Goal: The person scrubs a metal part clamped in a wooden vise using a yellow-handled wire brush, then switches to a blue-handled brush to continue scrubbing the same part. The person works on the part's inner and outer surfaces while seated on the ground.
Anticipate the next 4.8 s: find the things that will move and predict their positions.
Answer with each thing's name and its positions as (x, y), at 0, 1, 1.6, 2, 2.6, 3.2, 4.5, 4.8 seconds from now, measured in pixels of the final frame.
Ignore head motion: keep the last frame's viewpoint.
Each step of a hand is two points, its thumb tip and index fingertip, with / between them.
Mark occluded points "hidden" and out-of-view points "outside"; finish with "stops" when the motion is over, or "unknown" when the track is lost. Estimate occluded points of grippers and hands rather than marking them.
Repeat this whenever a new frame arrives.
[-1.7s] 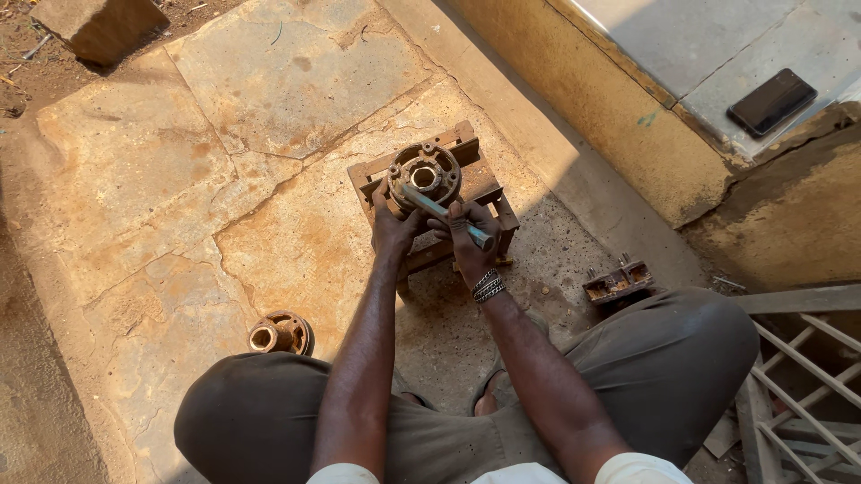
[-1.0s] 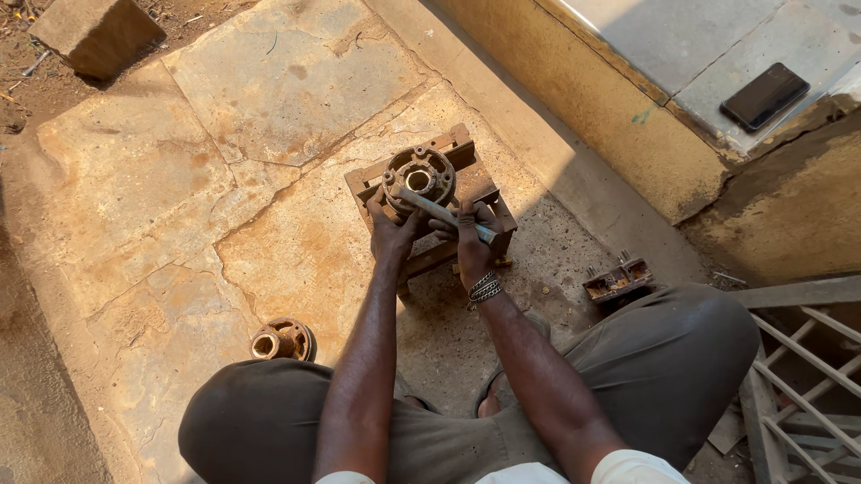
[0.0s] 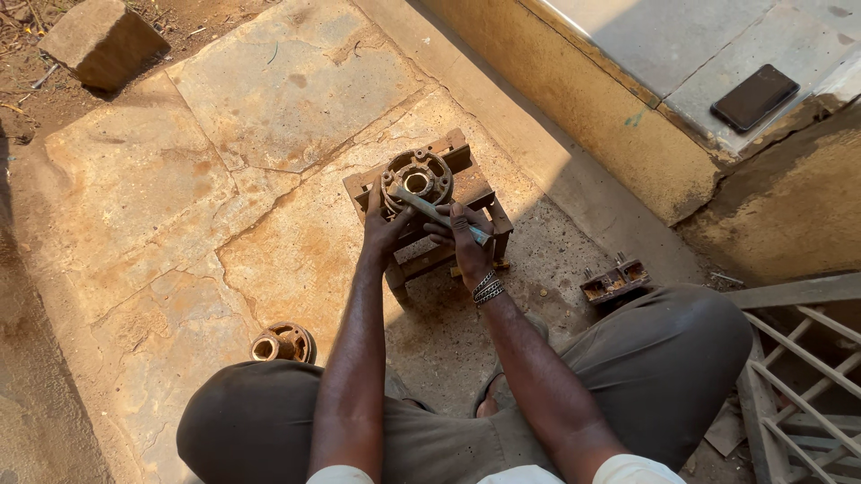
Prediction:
blue metal chisel: (441, 215) (444, 214) (452, 202) (455, 194) (441, 210) (431, 214) (447, 202) (458, 198)
left hand: (416, 212)/(378, 175) (420, 220)/(376, 177) (422, 218)/(374, 185) (411, 212)/(380, 197) (401, 217)/(373, 187) (413, 216)/(385, 198) (408, 211)/(391, 197) (407, 212)/(378, 189)
right hand: (457, 206)/(439, 210) (465, 215)/(455, 213) (472, 204)/(455, 209) (478, 195)/(461, 198) (459, 196)/(440, 204) (445, 200)/(438, 210) (470, 196)/(460, 200) (479, 200)/(469, 202)

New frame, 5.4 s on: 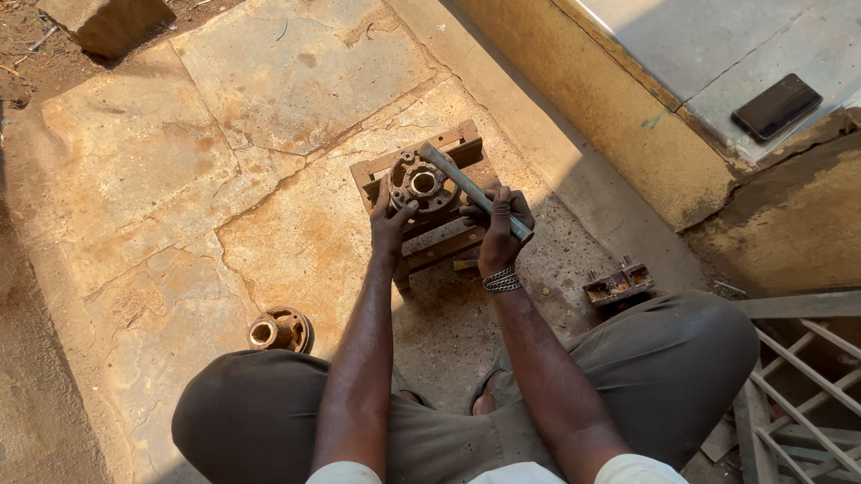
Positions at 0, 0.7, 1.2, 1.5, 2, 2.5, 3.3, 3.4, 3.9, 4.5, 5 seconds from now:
blue metal chisel: (476, 192) (464, 197) (443, 215) (443, 216) (450, 210) (441, 215) (450, 216) (451, 205) (445, 217) stops
left hand: (414, 207)/(385, 178) (430, 210)/(403, 195) (432, 213)/(379, 177) (434, 214)/(379, 180) (431, 213)/(380, 175) (428, 217)/(389, 184) (434, 217)/(382, 178) stops
right hand: (495, 192)/(479, 197) (484, 199)/(470, 206) (459, 206)/(450, 216) (458, 206)/(455, 217) (464, 205)/(452, 214) (452, 209)/(450, 220) (461, 204)/(453, 215) (468, 209)/(461, 213) (459, 209)/(454, 220) (460, 200)/(458, 212) (454, 198)/(449, 212)

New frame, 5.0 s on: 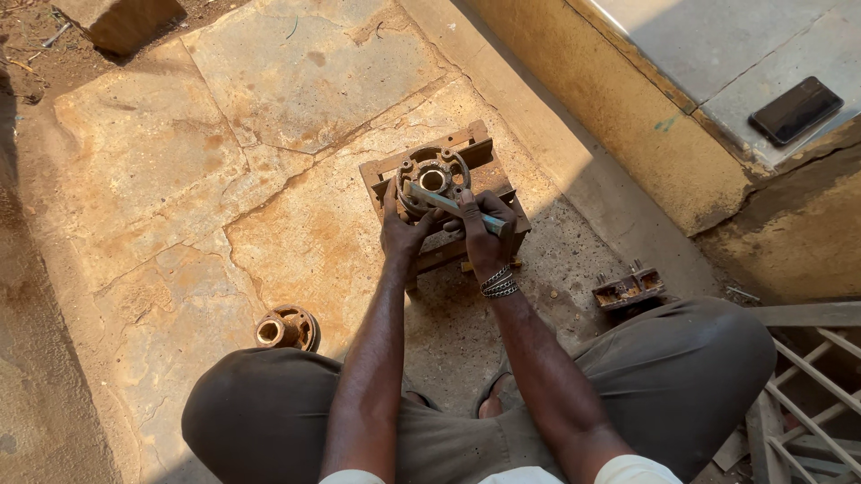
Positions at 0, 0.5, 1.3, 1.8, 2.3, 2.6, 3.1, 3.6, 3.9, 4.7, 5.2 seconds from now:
blue metal chisel: (457, 208) (470, 197) (465, 199) (454, 213) (477, 203) (452, 208) (471, 204) (460, 208) (468, 198) (462, 210) (475, 194)
right hand: (464, 194)/(459, 208) (490, 207)/(482, 208) (489, 210)/(473, 200) (460, 229)/(457, 216) (497, 196)/(480, 193) (475, 201)/(460, 202) (490, 205)/(476, 209) (470, 206)/(466, 208) (480, 206)/(473, 206) (474, 205)/(467, 212) (488, 207)/(489, 202)

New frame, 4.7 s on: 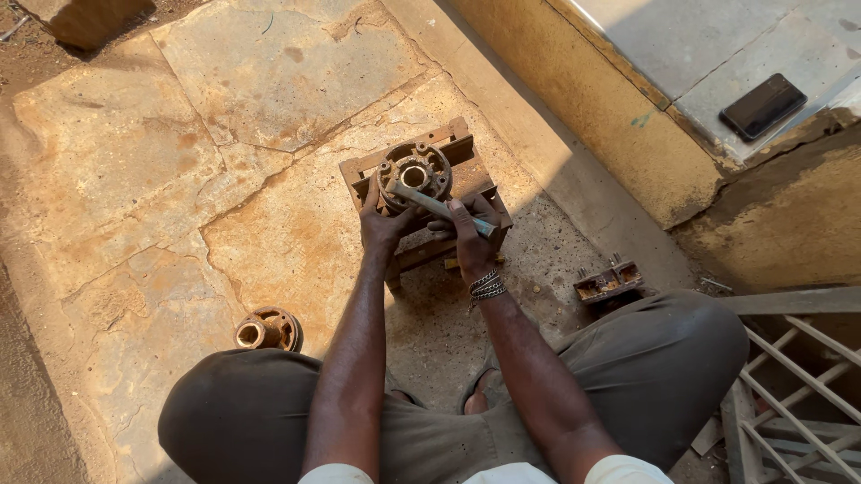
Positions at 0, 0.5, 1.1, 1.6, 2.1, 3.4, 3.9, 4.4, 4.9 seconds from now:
blue metal chisel: (443, 208) (455, 192) (457, 198) (437, 209) (456, 208) (437, 211) (452, 194) (438, 214) (436, 213)
right hand: (455, 203)/(448, 210) (468, 205)/(469, 200) (471, 198)/(463, 205) (442, 212)/(442, 213) (466, 200)/(460, 210) (443, 206)/(441, 215) (475, 206)/(468, 209) (452, 208)/(448, 217) (446, 206)/(444, 212)

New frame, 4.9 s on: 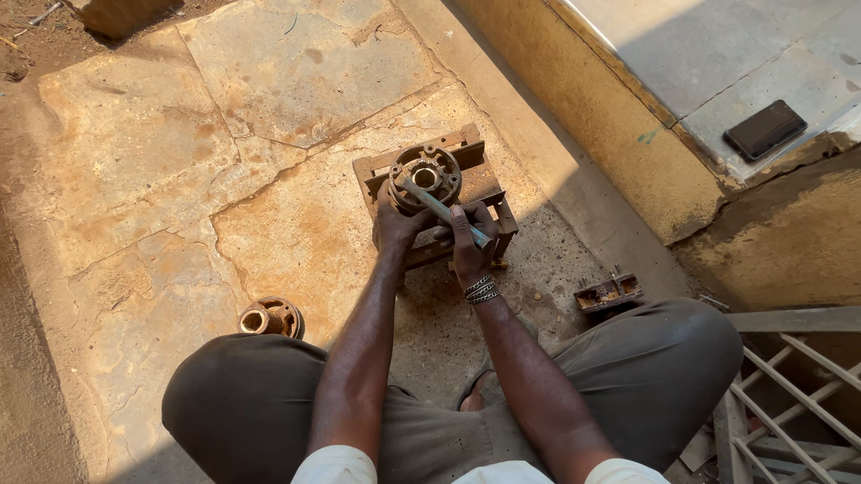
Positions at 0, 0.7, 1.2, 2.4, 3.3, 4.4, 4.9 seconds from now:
blue metal chisel: (445, 212) (452, 214) (476, 196) (444, 209) (462, 200) (450, 200) (446, 214)
right hand: (456, 207)/(453, 213) (471, 199)/(455, 207) (501, 215)/(483, 209) (448, 209)/(446, 217) (475, 211)/(468, 212) (462, 210)/(459, 212) (451, 209)/(453, 218)

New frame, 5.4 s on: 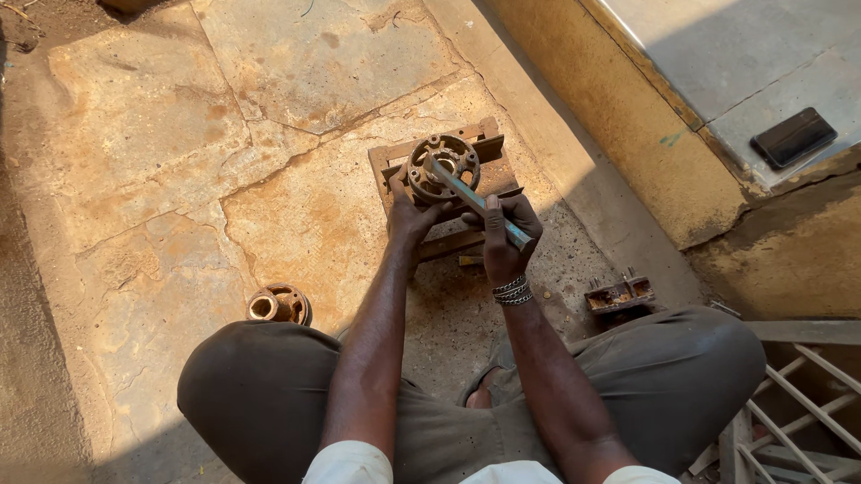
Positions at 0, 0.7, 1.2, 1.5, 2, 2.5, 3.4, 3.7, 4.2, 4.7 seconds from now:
blue metal chisel: (478, 202) (480, 196) (456, 198) (460, 188) (458, 203) (458, 202) (474, 215) (485, 214) (489, 219) (497, 147)
left hand: (450, 206)/(409, 177) (449, 205)/(408, 172) (452, 205)/(412, 183) (453, 205)/(413, 181) (453, 204)/(406, 172) (451, 204)/(415, 180) (455, 217)/(418, 174) (438, 183)/(421, 145) (438, 188)/(429, 139) (406, 192)/(377, 173)
right hand: (488, 201)/(484, 211) (482, 194)/(483, 207) (453, 204)/(461, 211) (462, 204)/(467, 211) (456, 200)/(461, 211) (455, 203)/(466, 211) (488, 210)/(467, 212) (513, 208)/(483, 210) (502, 213)/(493, 206) (505, 143)/(494, 149)

